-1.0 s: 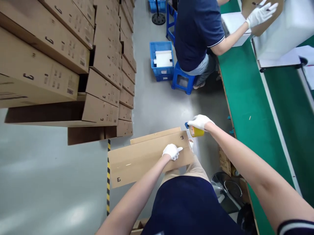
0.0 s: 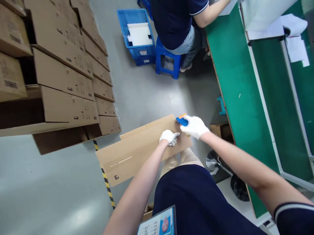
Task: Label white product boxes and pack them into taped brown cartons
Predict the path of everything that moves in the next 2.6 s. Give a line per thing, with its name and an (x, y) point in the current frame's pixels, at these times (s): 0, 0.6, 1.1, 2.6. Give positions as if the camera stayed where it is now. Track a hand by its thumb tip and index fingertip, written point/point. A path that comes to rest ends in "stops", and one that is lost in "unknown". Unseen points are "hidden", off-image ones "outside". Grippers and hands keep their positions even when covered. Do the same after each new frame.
blue tape dispenser with yellow roll: (183, 122) (201, 158) (196, 151) (135, 141)
right hand: (183, 127)/(186, 122) (199, 165)/(200, 155) (190, 150)/(197, 139) (124, 136)/(134, 137)

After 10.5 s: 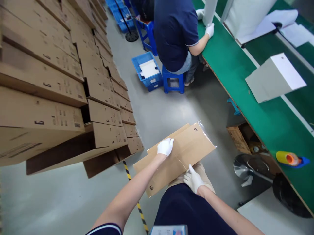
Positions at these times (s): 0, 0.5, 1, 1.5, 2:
taped brown carton: (176, 157) (181, 161) (188, 155) (193, 158) (192, 158)
left hand: (172, 137)/(171, 142) (189, 136)/(188, 126) (202, 144)/(208, 134) (210, 151)/(214, 148) (213, 151)/(212, 146)

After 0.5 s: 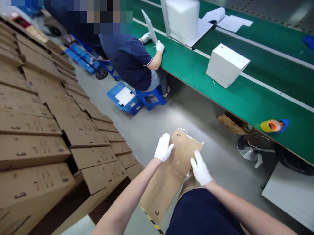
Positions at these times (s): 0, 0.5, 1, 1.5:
taped brown carton: (171, 173) (175, 163) (182, 165) (182, 165)
left hand: (172, 144)/(169, 135) (186, 147)/(190, 135) (198, 150)/(202, 145) (201, 148)/(200, 144)
right hand: (190, 158)/(189, 152) (188, 143)/(189, 134) (204, 158)/(204, 155) (198, 146)/(199, 145)

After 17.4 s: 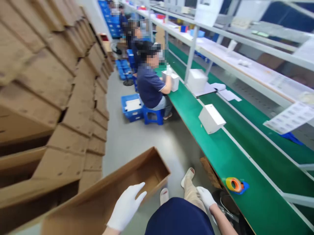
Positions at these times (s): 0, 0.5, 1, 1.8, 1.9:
white product box: (212, 119) (212, 119) (212, 119) (213, 137) (214, 136)
white product box: (172, 80) (172, 80) (172, 80) (217, 104) (224, 114)
left hand: (143, 192)/(146, 185) (226, 156)/(226, 158) (240, 148)/(237, 148) (218, 110)/(220, 109) (226, 118)/(227, 117)

